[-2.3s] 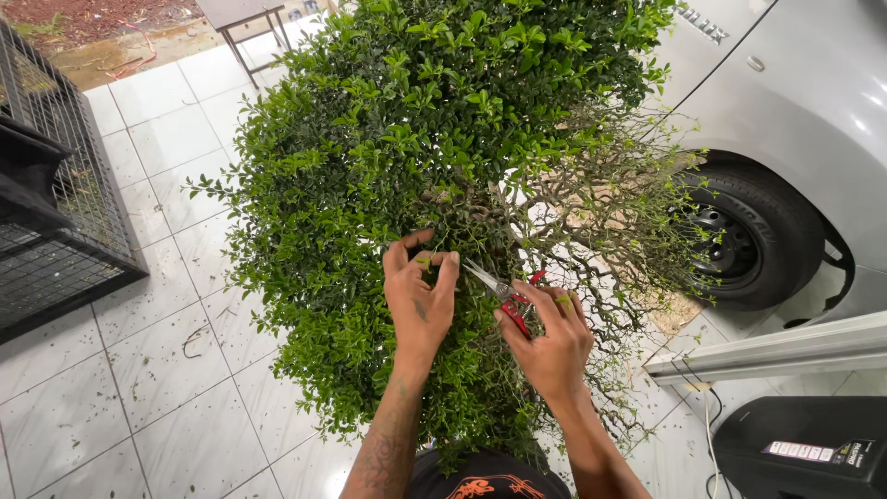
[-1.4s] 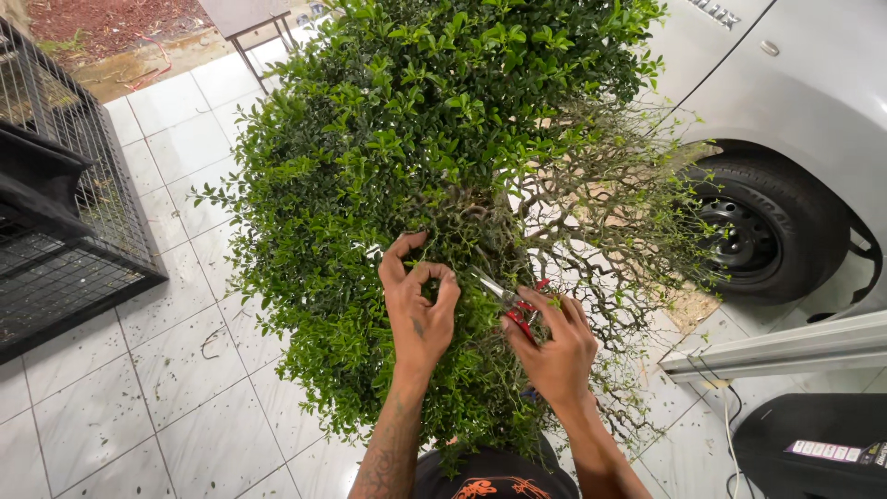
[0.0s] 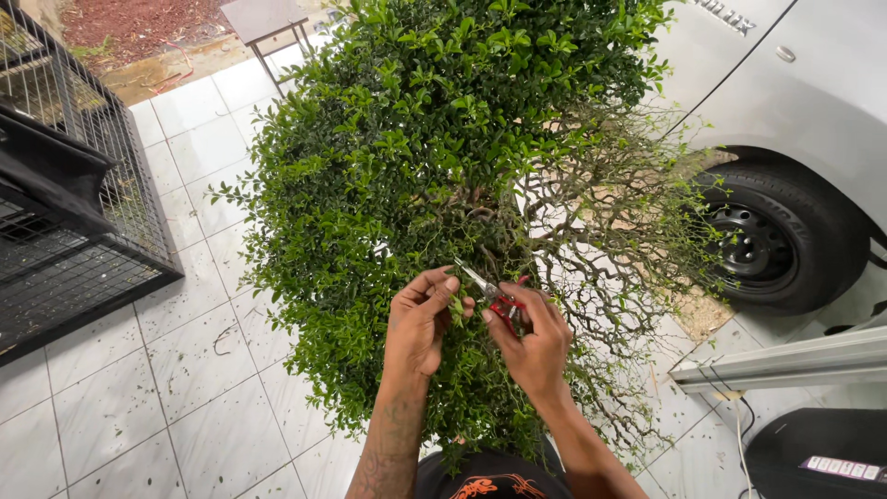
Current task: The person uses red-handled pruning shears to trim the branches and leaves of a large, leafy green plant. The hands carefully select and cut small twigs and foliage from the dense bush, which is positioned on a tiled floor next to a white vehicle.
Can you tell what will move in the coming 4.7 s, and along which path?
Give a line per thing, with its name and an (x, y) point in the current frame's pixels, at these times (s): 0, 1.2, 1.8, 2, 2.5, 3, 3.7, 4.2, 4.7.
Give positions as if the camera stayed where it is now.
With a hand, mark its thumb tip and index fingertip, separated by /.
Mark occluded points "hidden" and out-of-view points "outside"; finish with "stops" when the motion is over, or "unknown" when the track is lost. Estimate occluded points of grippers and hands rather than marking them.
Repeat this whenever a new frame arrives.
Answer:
red-handled pruning shears: (496, 297) (489, 301) (490, 296) (509, 299) (501, 291) (514, 311) (505, 304) (512, 301) (494, 298)
left hand: (456, 279)/(455, 276) (442, 283)/(448, 273) (448, 287)/(448, 270) (452, 291)/(448, 273) (453, 290)/(437, 264) (450, 291)/(454, 276) (455, 291)/(460, 277) (447, 302)/(432, 279) (448, 309)/(430, 287)
right hand: (488, 313)/(502, 289) (481, 316)/(496, 295) (481, 314)/(496, 291) (499, 312)/(513, 283) (491, 312)/(505, 282) (507, 329)/(522, 302) (500, 323)/(512, 300) (508, 316)/(512, 289) (491, 314)/(503, 289)

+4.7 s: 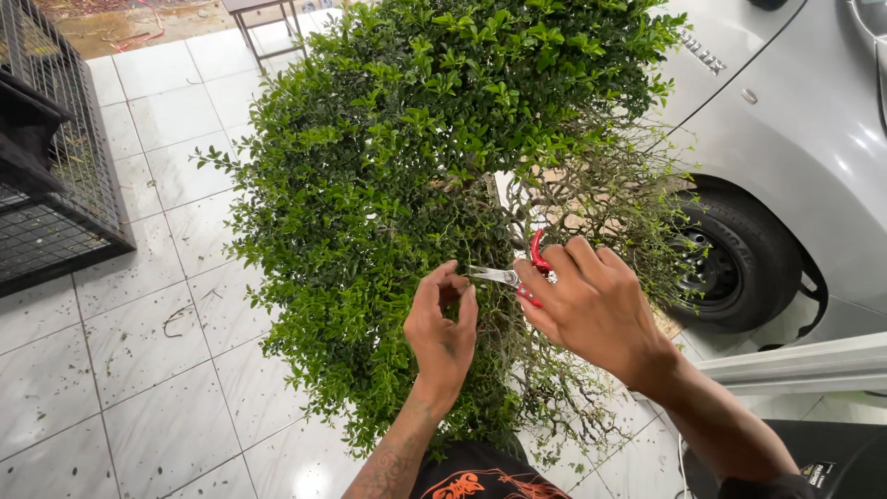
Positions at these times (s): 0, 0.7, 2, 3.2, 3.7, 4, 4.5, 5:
red-handled pruning shears: (518, 279) (528, 297) (543, 310) (531, 298) (552, 296) (539, 295) (538, 293) (543, 286)
left hand: (465, 289)/(450, 265) (468, 284)/(453, 254) (483, 276)/(490, 288) (497, 288)/(489, 272) (489, 288)/(487, 270) (486, 286)/(483, 269) (486, 288)/(485, 269) (489, 293)/(485, 279)
right hand: (514, 293)/(526, 271) (523, 311)/(535, 285) (532, 323)/(547, 301) (515, 309)/(534, 285) (543, 315)/(561, 286) (531, 309)/(547, 280) (530, 306)/(542, 283) (543, 298)/(550, 272)

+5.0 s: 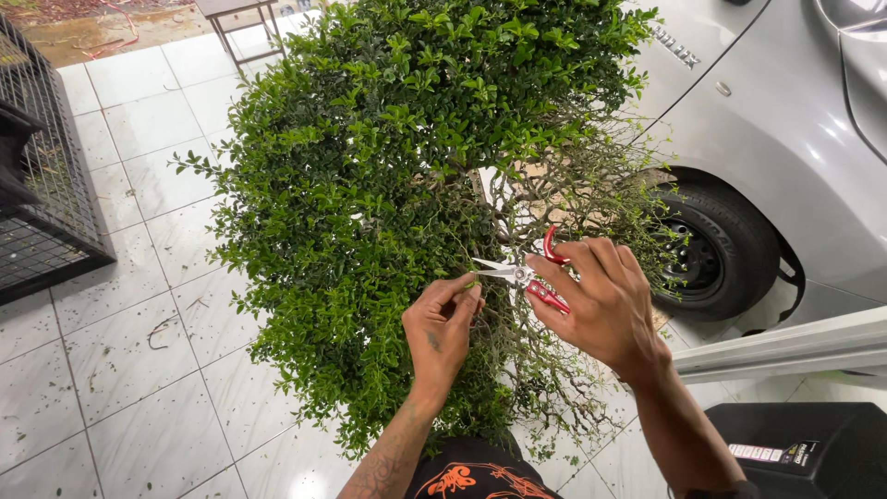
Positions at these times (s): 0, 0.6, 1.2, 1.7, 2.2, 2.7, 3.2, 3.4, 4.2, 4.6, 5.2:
red-handled pruning shears: (525, 277) (539, 285) (534, 284) (545, 292) (540, 291) (536, 290) (536, 294) (548, 310) (550, 368) (544, 391) (513, 369)
left hand: (474, 287)/(469, 274) (471, 291)/(471, 275) (475, 293)/(474, 273) (475, 291)/(467, 264) (474, 291)/(462, 263) (470, 289)/(459, 260) (470, 291)/(459, 260) (466, 311)/(472, 301) (438, 267)/(424, 252) (436, 207)/(412, 188) (425, 184)/(417, 185)
right hand: (526, 290)/(531, 263) (533, 302)/(539, 271) (532, 299)/(536, 275) (546, 310)/(544, 281) (543, 308)/(536, 281) (539, 307)/(534, 280) (540, 310)/(534, 286) (548, 326)/(541, 301) (551, 386)/(545, 357) (549, 407)/(532, 380) (514, 379)/(504, 356)

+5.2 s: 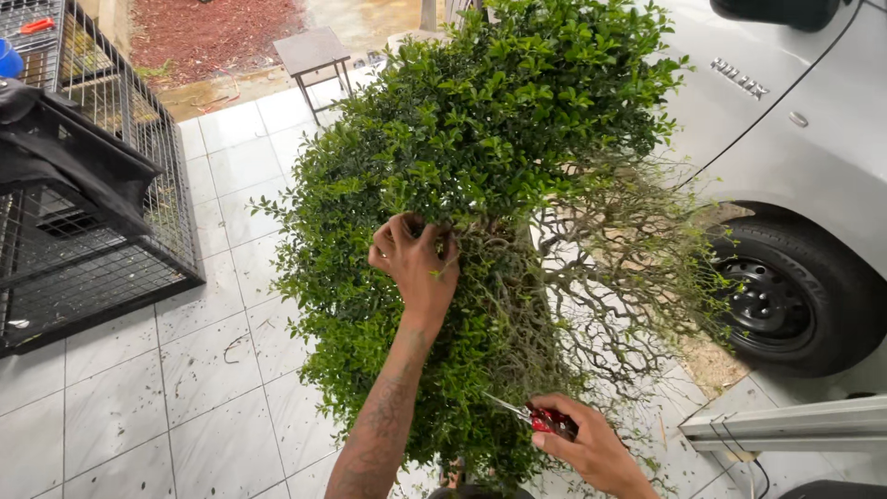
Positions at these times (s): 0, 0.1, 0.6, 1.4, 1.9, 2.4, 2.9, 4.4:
red-handled pruning shears: (535, 417) (525, 412) (504, 399) (505, 387) (504, 389) (510, 396) (513, 343) (475, 281)
left hand: (449, 236)/(442, 237) (447, 232)/(444, 234) (403, 229)/(412, 243) (449, 227)/(442, 226) (434, 226)/(432, 228) (437, 242)/(434, 237) (435, 236)/(435, 231) (432, 248)/(431, 240)
right hand: (533, 428)/(529, 403) (524, 421)/(519, 399) (503, 413)/(502, 390) (504, 400)/(504, 376) (502, 404)/(503, 380) (506, 410)/(507, 385) (508, 362)/(522, 336) (464, 294)/(488, 275)

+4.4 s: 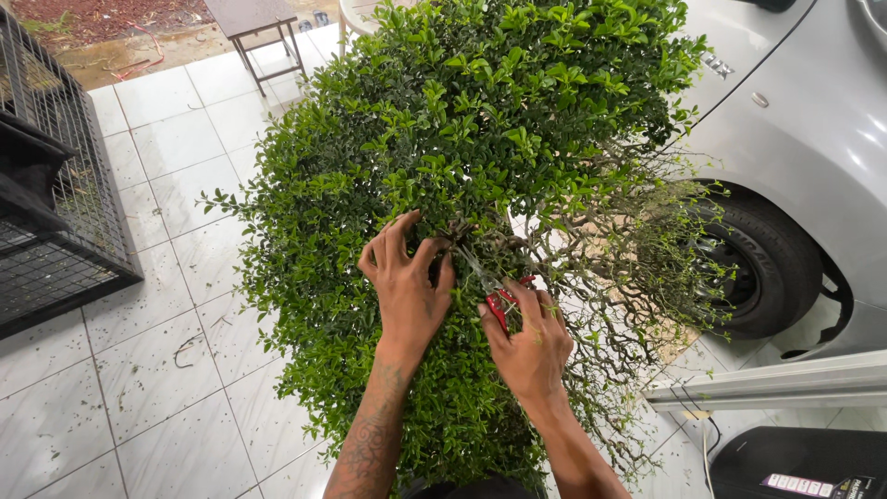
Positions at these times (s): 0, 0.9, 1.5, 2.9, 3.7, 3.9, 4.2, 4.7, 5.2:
red-handled pruning shears: (493, 290) (496, 284) (491, 283) (490, 283) (490, 293) (491, 293) (493, 294) (489, 286) (510, 311)
left hand: (446, 256)/(444, 247) (449, 263)/(448, 261) (448, 264)/(447, 261) (450, 265)/(451, 264) (443, 263)/(440, 251) (445, 263)/(440, 251) (445, 264)/(440, 254) (443, 265)/(439, 255) (464, 276)/(447, 256)
right hand: (482, 306)/(507, 283) (484, 301)/(509, 278) (481, 296)/(504, 276) (478, 299)/(502, 280) (474, 312)/(501, 284) (476, 307)/(503, 281) (480, 311)/(506, 288) (477, 304)/(505, 278) (495, 332)/(524, 303)

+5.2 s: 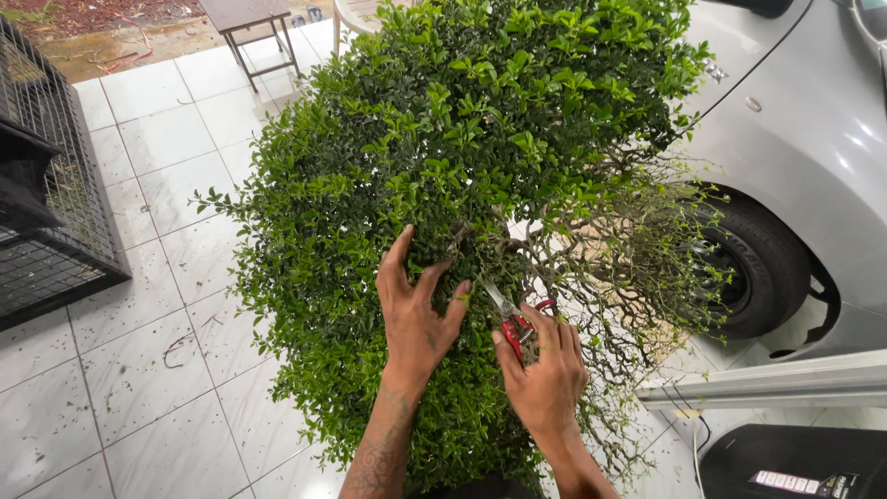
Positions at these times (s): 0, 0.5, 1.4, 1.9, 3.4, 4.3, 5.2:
red-handled pruning shears: (511, 316) (504, 311) (502, 315) (498, 310) (501, 304) (497, 305) (522, 325)
left hand: (466, 282)/(449, 262) (453, 273)/(449, 266) (448, 270)/(452, 261) (447, 270)/(449, 260) (451, 289)/(451, 288) (452, 287)/(452, 283) (466, 265)/(461, 262)
right hand: (496, 337)/(525, 308) (491, 331)/(518, 304) (487, 332)/(513, 304) (486, 327)/(506, 304) (490, 321)/(505, 296) (489, 326)/(503, 301) (512, 343)/(530, 315)

